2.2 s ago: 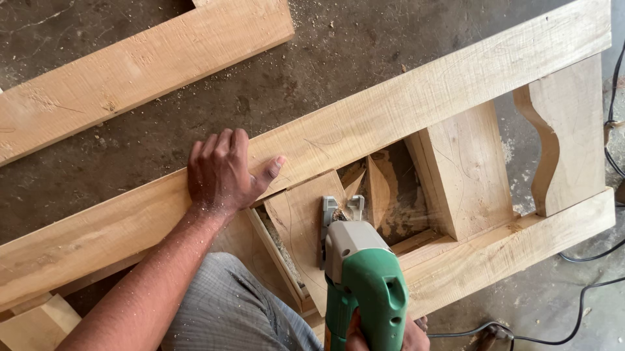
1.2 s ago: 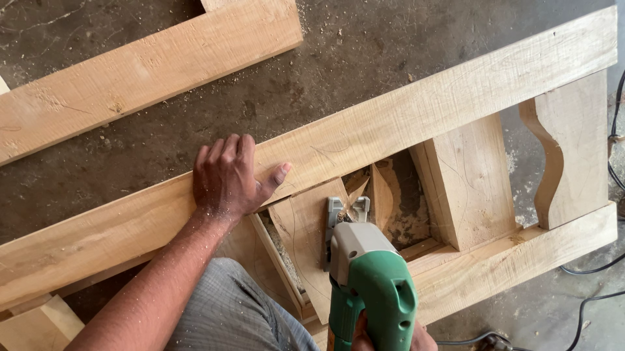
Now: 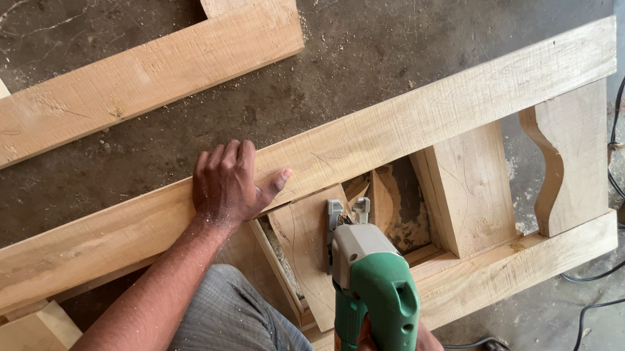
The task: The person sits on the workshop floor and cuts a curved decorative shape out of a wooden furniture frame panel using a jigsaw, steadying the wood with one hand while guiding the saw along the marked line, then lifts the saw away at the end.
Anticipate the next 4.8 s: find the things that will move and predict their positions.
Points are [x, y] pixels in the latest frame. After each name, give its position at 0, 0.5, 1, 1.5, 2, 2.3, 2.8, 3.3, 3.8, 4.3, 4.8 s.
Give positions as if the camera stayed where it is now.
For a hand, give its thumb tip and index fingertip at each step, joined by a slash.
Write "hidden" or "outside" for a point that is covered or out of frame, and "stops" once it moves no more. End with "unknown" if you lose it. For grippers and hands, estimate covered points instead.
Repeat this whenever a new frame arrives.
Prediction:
green and grey jigsaw: [371, 278] [372, 276] [373, 276] [376, 273] [378, 271] [380, 271] [382, 269] [383, 267] [384, 265] [385, 261] [389, 248]
right hand: [366, 326]/[383, 292] [367, 323]/[384, 290] [370, 320]/[386, 288] [377, 315]/[392, 284] [381, 312]/[395, 283] [384, 311]/[397, 282] [389, 309]/[401, 280] [392, 309]/[403, 281] [393, 306]/[403, 279] [391, 303]/[405, 270] [401, 306]/[399, 274]

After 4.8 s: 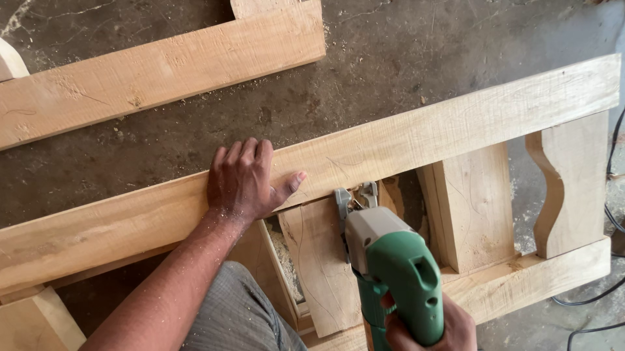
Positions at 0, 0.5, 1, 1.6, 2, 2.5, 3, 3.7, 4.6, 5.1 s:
green and grey jigsaw: [390, 258] [453, 286] [553, 313] [596, 290] outside outside [522, 252] [511, 301] outside outside
short wooden panel with wavy cut edge: [322, 258] [322, 258] [322, 258] [322, 258] [322, 258] [333, 258] [330, 251] [334, 251] [329, 247] [329, 247]
left hand: [304, 175]/[264, 159] [298, 167]/[259, 152] [272, 137]/[232, 116] [365, 192]/[351, 154] [383, 198]/[375, 170] [351, 246]/[319, 223] [348, 255]/[317, 230] [353, 224]/[357, 178] [292, 170]/[258, 87] [267, 155]/[269, 77]
right hand: [399, 318]/[398, 285] [462, 343]/[470, 302] [575, 345]/[582, 325] [621, 308]/[607, 294] outside outside [530, 258]/[527, 235] [519, 320]/[512, 296] outside outside

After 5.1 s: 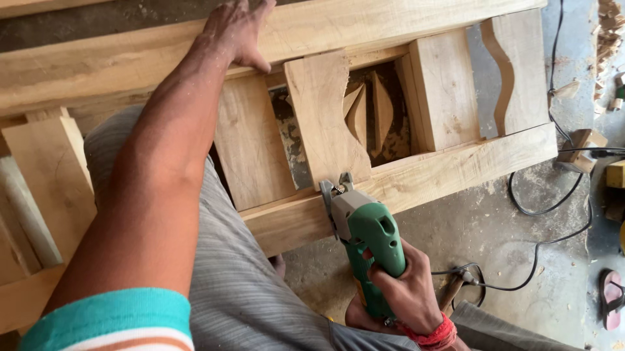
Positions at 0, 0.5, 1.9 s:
right hand: [375, 273]/[369, 256] [377, 270]/[371, 254] [372, 261]/[367, 244]

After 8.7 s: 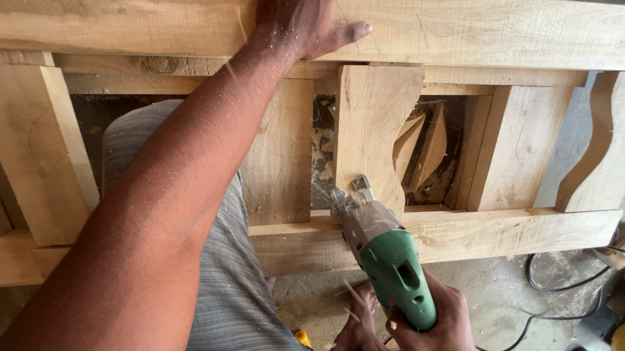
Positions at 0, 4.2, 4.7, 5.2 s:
green and grey jigsaw: [386, 258] [374, 243] stops
right hand: [394, 314]/[388, 274] [377, 290]/[376, 259] [376, 292]/[371, 265] [374, 288]/[374, 264]

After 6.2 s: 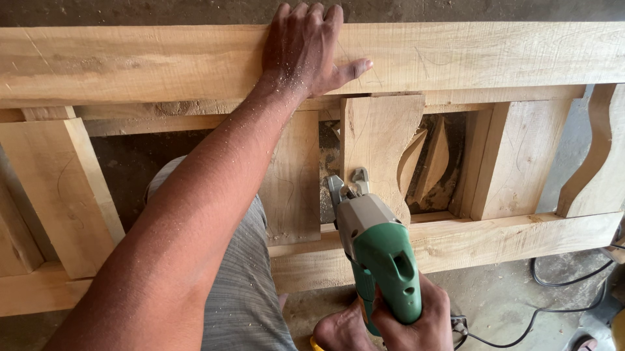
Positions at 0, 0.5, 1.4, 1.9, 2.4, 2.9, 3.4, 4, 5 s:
green and grey jigsaw: [377, 253] [376, 251] [374, 249] [372, 249] [370, 247] [368, 246] [366, 246] [364, 244] [359, 242]
left hand: [371, 67]/[329, 8] [370, 68]/[329, 13] [369, 69]/[329, 20] [366, 69]/[327, 22] [363, 71]/[326, 26] [363, 72]/[325, 26] [364, 70]/[325, 25] [362, 73]/[322, 31] [358, 76]/[319, 35]
right hand: [378, 301]/[378, 282] [375, 300]/[377, 284] [373, 298]/[376, 276] [371, 299]/[372, 277] [369, 298]/[368, 273] [362, 296]/[364, 280] [357, 295]/[363, 278] [350, 296]/[360, 277] [348, 289]/[351, 268]

